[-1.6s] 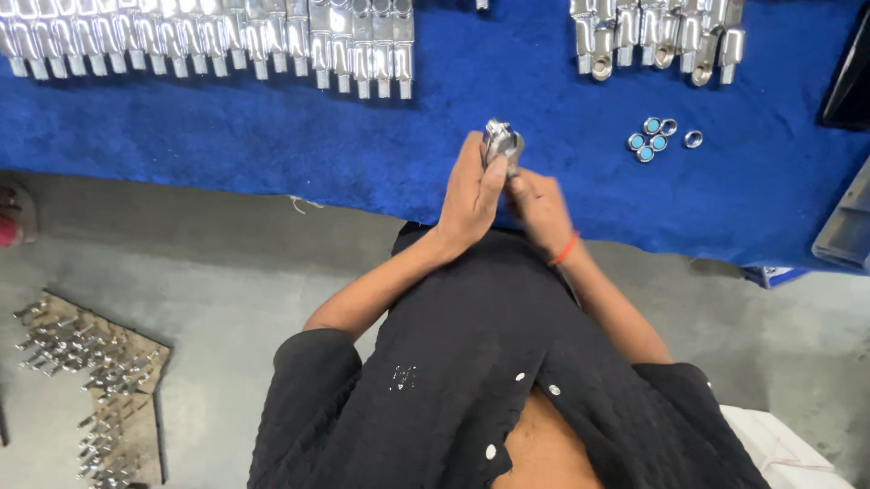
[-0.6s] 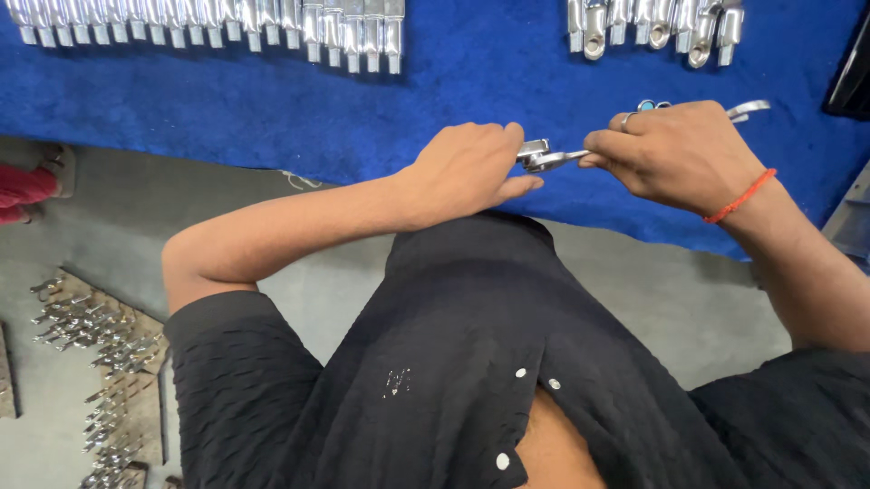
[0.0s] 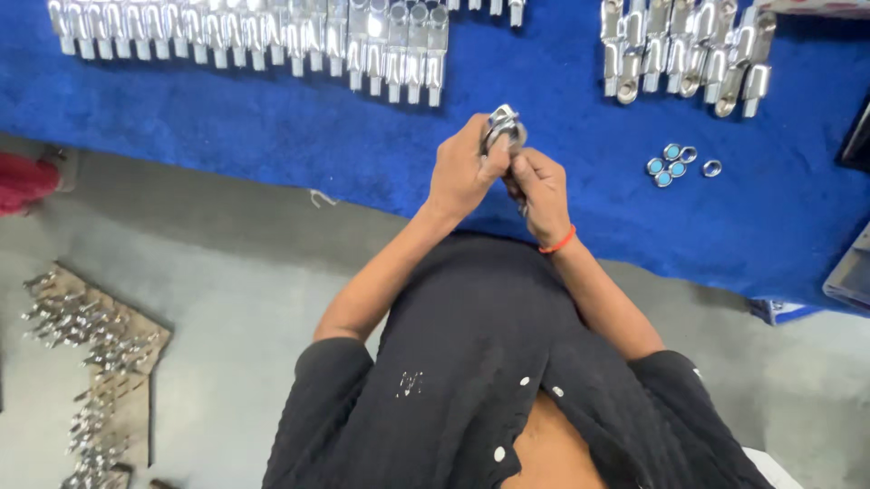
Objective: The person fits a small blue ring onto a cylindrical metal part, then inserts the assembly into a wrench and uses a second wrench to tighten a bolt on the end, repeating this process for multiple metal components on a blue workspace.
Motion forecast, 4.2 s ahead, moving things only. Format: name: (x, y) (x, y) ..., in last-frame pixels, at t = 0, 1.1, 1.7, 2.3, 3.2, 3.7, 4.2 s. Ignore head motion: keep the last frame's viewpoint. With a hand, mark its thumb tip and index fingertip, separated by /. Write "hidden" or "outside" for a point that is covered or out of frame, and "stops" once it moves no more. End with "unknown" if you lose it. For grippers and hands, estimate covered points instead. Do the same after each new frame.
double open-ended steel wrench: (517, 174) (634, 137) (550, 250) (536, 241) (509, 248) (534, 246) (534, 246)
chrome tap body: (498, 134) (509, 149) (319, 240) (197, 194) (29, 56) (91, 247) (91, 247)
left hand: (508, 144)/(500, 138) (523, 172)/(500, 149) (346, 227)/(310, 207) (226, 202)/(188, 188) (74, 69)/(23, 53) (519, 278)/(538, 278) (570, 264)/(586, 260)
right hand: (521, 160)/(508, 177) (574, 155)/(604, 156) (539, 243)/(548, 227) (526, 238)/(530, 227) (504, 242)/(510, 232) (616, 229)/(617, 226) (699, 155)/(714, 150)

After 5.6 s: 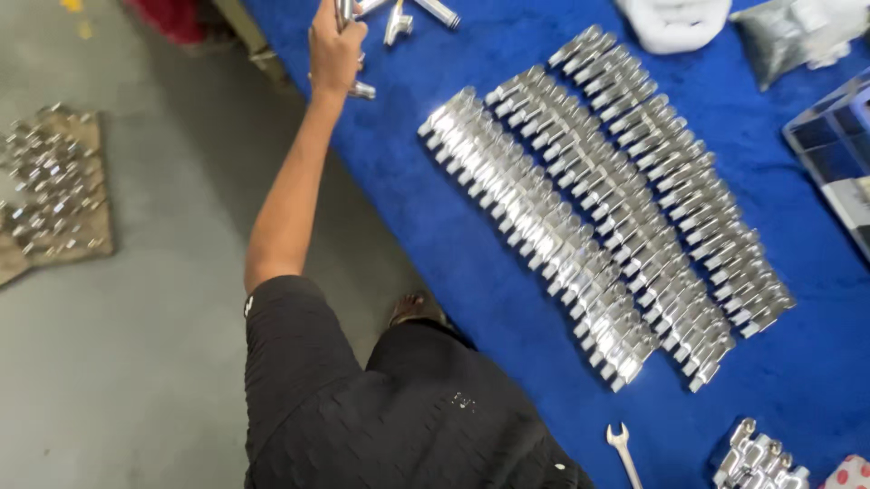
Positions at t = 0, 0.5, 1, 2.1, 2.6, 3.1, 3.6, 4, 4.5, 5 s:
chrome tap body: (734, 452) (734, 452) (734, 452) outside (737, 447) (708, 465) outside outside outside outside
curved chrome faucet: (345, 34) outside outside hidden hidden hidden hidden hidden hidden hidden
left hand: (361, 26)/(354, 24) outside (421, 21)/outside (716, 439)/(718, 427) (692, 428)/(690, 416) (670, 432)/(670, 427) (650, 462)/(642, 462) (651, 482)/(646, 477) outside/(657, 483) outside/(652, 475)

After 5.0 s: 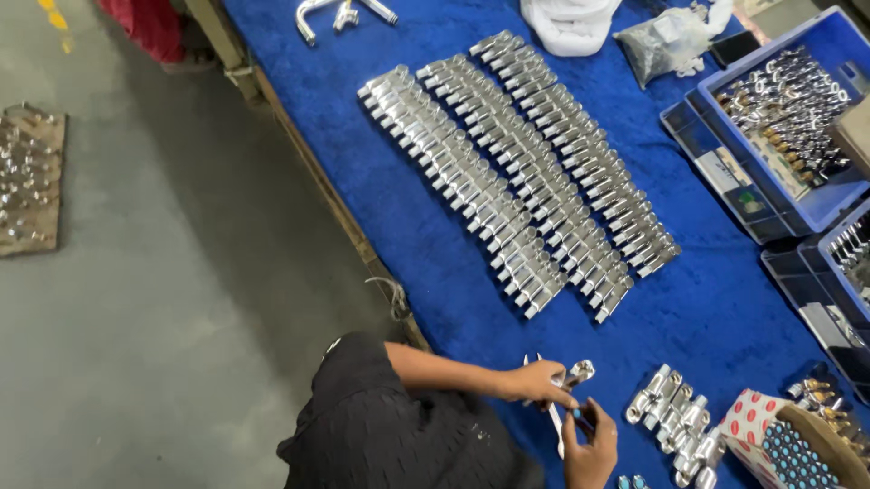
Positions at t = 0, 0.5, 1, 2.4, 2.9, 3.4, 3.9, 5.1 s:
chrome tap body: (561, 382) (567, 369) (586, 349) (630, 313) (654, 410) (667, 429) (635, 283) (567, 299)
small blue aerator ring: (578, 413) (569, 401) (586, 380) (631, 318) (640, 406) hidden hidden hidden
left hand: (576, 406)/(563, 395) (566, 391)/(553, 376) (592, 369)/(577, 360) (595, 323)/(619, 303) (609, 390)/(644, 396) (638, 408)/(632, 419) (599, 283)/(645, 268) (550, 318)/(560, 290)
right hand: (573, 417)/(592, 404) (559, 397)/(577, 387) (583, 386)/(595, 376) (622, 321)/(639, 319) (665, 419)/(639, 399) (676, 418)/(674, 423) (631, 280)/(610, 288) (772, 412)/(785, 415)

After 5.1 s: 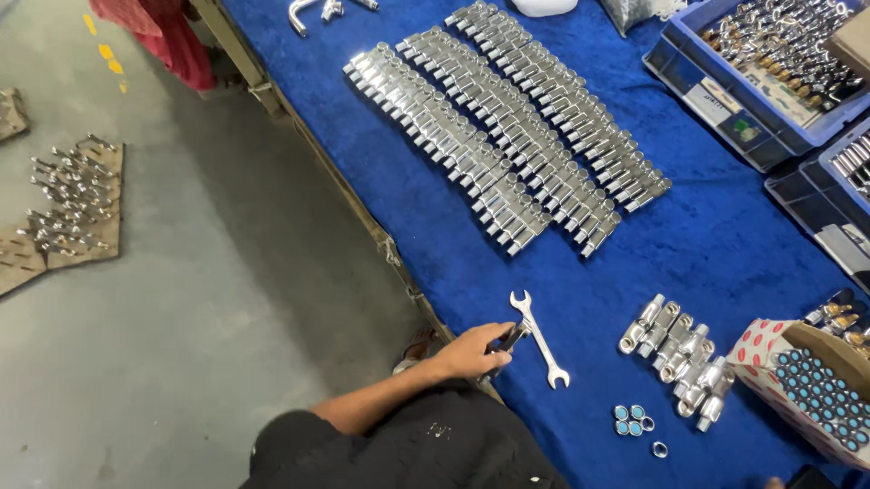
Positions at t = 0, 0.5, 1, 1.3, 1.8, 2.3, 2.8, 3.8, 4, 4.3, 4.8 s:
double open-ended steel wrench: (540, 340) (540, 340) (540, 340) (540, 340) (540, 340) (540, 340) (540, 340) (552, 274) (554, 279) (537, 285) (522, 276)
chrome tap body: (510, 342) (509, 316) (498, 305) (508, 303) (521, 299) (517, 290) (500, 249) (521, 243) (516, 245) (522, 249) (484, 258)
black smartphone: (812, 480) (742, 408) (724, 361) (768, 286) stops
left hand: (504, 359)/(515, 328) (507, 327)/(524, 299) (497, 311)/(517, 299) (505, 308)/(525, 292) (521, 302)/(537, 279) (519, 294)/(534, 270) (499, 247)/(524, 239) (515, 261)/(520, 248) (526, 253)/(526, 249) (532, 250)/(529, 258) (494, 244)/(498, 254)
right hand: (757, 425)/(771, 427) (724, 411)/(796, 446) (711, 381)/(796, 418) (724, 316)/(810, 350) (760, 304)/(829, 336) (741, 312)/(752, 320) (591, 282)/(595, 278) (544, 274)/(544, 286) (547, 279)/(551, 291) (533, 283)/(529, 297) (712, 295)/(746, 289)

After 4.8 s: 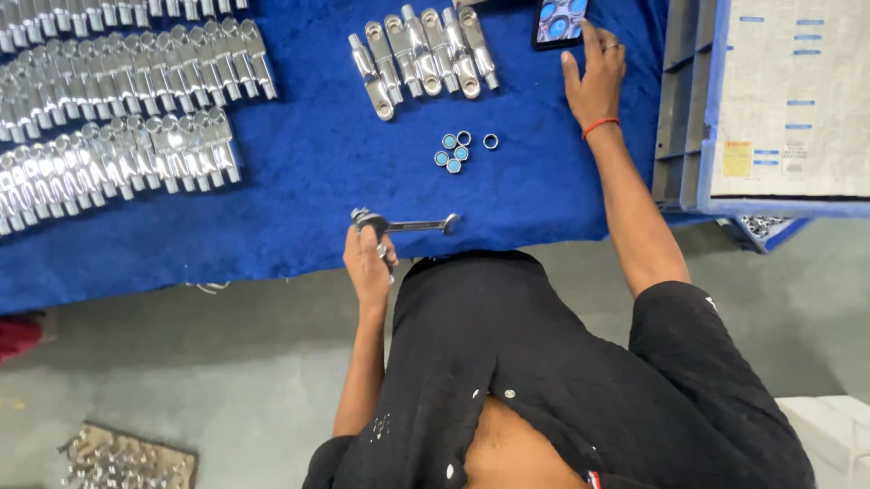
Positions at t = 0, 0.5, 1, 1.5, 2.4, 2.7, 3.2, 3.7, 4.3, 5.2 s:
double open-ended steel wrench: (412, 225) (408, 223) (418, 225) (417, 199) (484, 248) (497, 265) (491, 229) (501, 196) (492, 134) (474, 106)
chrome tap body: (372, 242) (371, 242) (381, 223) (376, 179) (418, 275) (437, 284) (435, 250) (443, 218) (419, 179) (423, 165)
left hand: (366, 225)/(380, 224) (360, 225)/(374, 225) (381, 211)/(392, 217) (387, 172)/(386, 171) (436, 274)/(422, 278) (453, 282)/(439, 289) (450, 249)/(440, 255) (456, 213)/(447, 215) (441, 184)/(419, 181) (438, 178)/(412, 168)
right hand: (565, 56)/(583, 22) (581, 51)/(596, 23) (531, 119)/(530, 112) (404, 192)/(401, 206) (455, 268)/(470, 263) (471, 280)/(485, 279) (470, 248)/(482, 246) (475, 212)/(479, 210) (469, 165)/(481, 157) (463, 153)/(474, 138)

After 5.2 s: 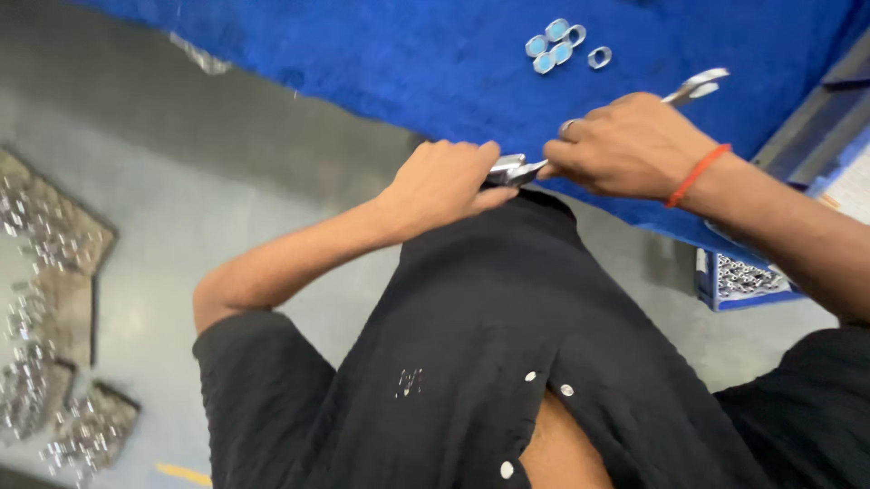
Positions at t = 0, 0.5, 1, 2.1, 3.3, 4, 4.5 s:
double open-ended steel wrench: (618, 129) (595, 153) (579, 204) (685, 171) (729, 145) (714, 183) (694, 244)
chrome tap body: (495, 171) (481, 181) (512, 202) (556, 190) (580, 157) (598, 176) (590, 246)
left hand: (509, 194)/(478, 170) (502, 205)/(471, 186) (530, 202)/(516, 196) (581, 214)/(544, 197) (593, 184)/(563, 158) (603, 202)/(594, 179) (610, 272)/(574, 249)
right hand: (555, 175)/(577, 158) (537, 188)/(567, 180) (552, 207)/(547, 210) (618, 202)/(646, 192) (643, 174)/(686, 166) (651, 191)/(662, 197) (642, 244)/(645, 240)

